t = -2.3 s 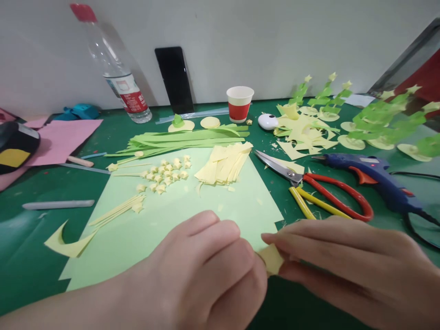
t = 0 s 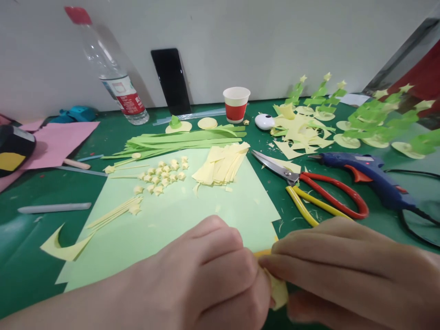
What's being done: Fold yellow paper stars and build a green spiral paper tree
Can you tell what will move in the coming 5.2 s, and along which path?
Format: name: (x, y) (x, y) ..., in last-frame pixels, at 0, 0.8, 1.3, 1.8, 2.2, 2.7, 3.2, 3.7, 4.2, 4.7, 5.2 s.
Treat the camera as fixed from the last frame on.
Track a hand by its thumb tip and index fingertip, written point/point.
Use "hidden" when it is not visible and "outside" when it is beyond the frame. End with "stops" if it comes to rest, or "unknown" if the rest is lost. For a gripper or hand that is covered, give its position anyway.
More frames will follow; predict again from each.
small yellow paper star: (276, 290) (267, 234) (272, 260) (272, 256) (282, 276) (275, 252) (273, 255) (280, 276) (280, 292) (210, 197) (178, 154)
left hand: (254, 272)/(251, 299) (247, 223)/(257, 272) (264, 243)/(258, 292) (259, 259)/(258, 270) unknown

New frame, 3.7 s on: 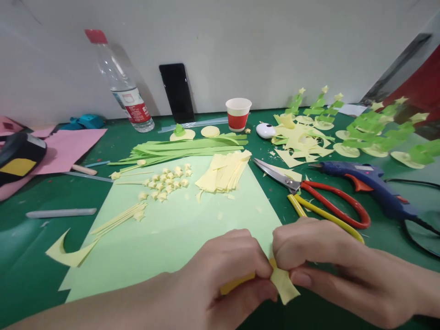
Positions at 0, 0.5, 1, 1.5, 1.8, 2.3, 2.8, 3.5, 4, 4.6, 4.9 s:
small yellow paper star: (283, 284) (283, 300) (215, 206) (184, 163) hidden hidden hidden hidden hidden hidden hidden
yellow paper star on a stick: (137, 165) (137, 165) (137, 165) (137, 165) (137, 165) (137, 165) (137, 165) (137, 165) (137, 165) (90, 153) (192, 163)
left hand: (280, 280)/(264, 310) (274, 295)/(263, 321) (271, 284)/(277, 252) (190, 167)/(186, 164) (158, 163)/(158, 162) (153, 156)/(154, 155) (143, 149)/(143, 148) (129, 174)/(129, 171) (129, 170)/(130, 169) (139, 154)/(142, 152) (208, 160)/(207, 165)
right hand: (285, 272)/(296, 295) (292, 280)/(292, 308) (283, 252)/(272, 262) (260, 235)/(254, 245) (259, 237)/(252, 247) (258, 241)/(252, 252) (257, 241)/(249, 250) (255, 247)/(247, 252) (255, 247)/(244, 254) (253, 248)/(246, 257) (257, 206)/(244, 215)

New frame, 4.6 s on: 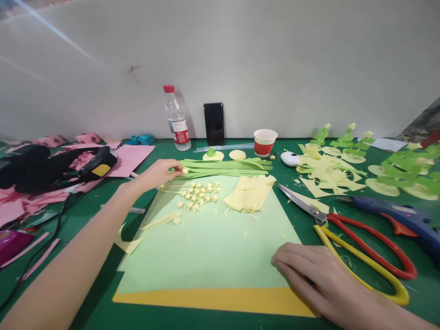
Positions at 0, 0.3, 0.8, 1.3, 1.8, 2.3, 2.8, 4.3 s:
yellow paper star on a stick: (183, 172) (246, 189) (275, 221) (277, 232) (277, 236) (275, 228) (275, 220) (268, 219)
green paper spiral: (211, 152) (211, 152) (211, 152) (211, 152) (211, 152) (211, 152) (211, 152) (227, 138)
left hand: (186, 170)/(187, 168) (248, 183)/(244, 186) (282, 223)/(276, 200) (274, 225)/(291, 215) (274, 225)/(294, 213) (275, 233)/(275, 240) (262, 206)/(262, 218) (230, 132)/(227, 131)
right hand: (282, 264)/(274, 273) (288, 225)/(277, 231) (276, 234)/(278, 249) (277, 248)/(285, 265) (276, 255)/(291, 269) (272, 240)/(279, 250) (272, 232)/(281, 243) (267, 223)/(271, 232)

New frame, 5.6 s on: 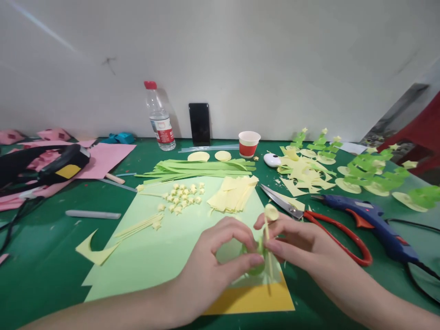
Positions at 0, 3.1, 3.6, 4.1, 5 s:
yellow paper star on a stick: (268, 229) (264, 233) (262, 233) (260, 232) (262, 238)
green paper spiral: (255, 258) (296, 271) (286, 263) (277, 255) (240, 247)
blue hot glue gun: hidden (362, 207) (410, 195) (365, 198) (285, 204)
left hand: (264, 257)/(256, 265) (276, 267)/(263, 276) unknown
right hand: (260, 243)/(269, 257) (365, 216)/(365, 208) (415, 218)/(424, 206) unknown

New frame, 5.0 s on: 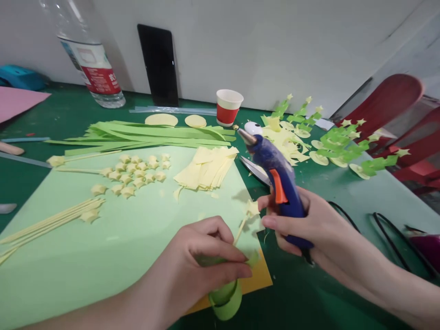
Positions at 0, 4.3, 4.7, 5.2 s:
yellow paper star on a stick: (245, 223) (236, 216) (236, 216) (271, 214)
green paper spiral: (225, 289) (214, 296) (220, 300) outside
blue hot glue gun: (278, 179) hidden (339, 176) (377, 187)
left hand: (250, 270)/(254, 277) (248, 271)/(258, 272) (253, 272)/(259, 276) (300, 291)/outside

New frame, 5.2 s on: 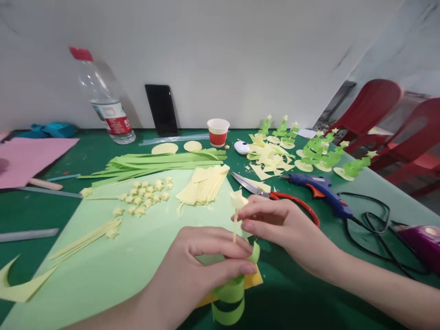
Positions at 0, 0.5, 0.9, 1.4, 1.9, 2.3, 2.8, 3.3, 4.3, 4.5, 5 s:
yellow paper star on a stick: (236, 214) (260, 195) (266, 190) (253, 199) (256, 204) (253, 212) (252, 214) (246, 214) (239, 218) (239, 220) (240, 224)
green paper spiral: (230, 289) (256, 257) (244, 259) (241, 258) (240, 257) (243, 267) (243, 267) (233, 261) (233, 263) (231, 259) (229, 254)
left hand: (254, 264)/(261, 283) (270, 249)/(280, 264) (258, 241)/(260, 257) (256, 243)/(253, 257) (246, 229)/(242, 245) (244, 227)/(237, 245) (237, 214)/(235, 230) (240, 217)/(231, 228) (230, 218)/(218, 230) (227, 219)/(218, 227) (225, 219)/(225, 218)
right hand: (238, 228)/(233, 231) (249, 214)/(263, 230) (248, 221)/(262, 231) (242, 242)/(250, 244) (239, 241)/(248, 252) (238, 247)/(247, 259) (239, 250)/(246, 255) (234, 260)/(241, 254) (233, 253)/(243, 265) (232, 251)/(245, 269) (230, 254)/(246, 265)

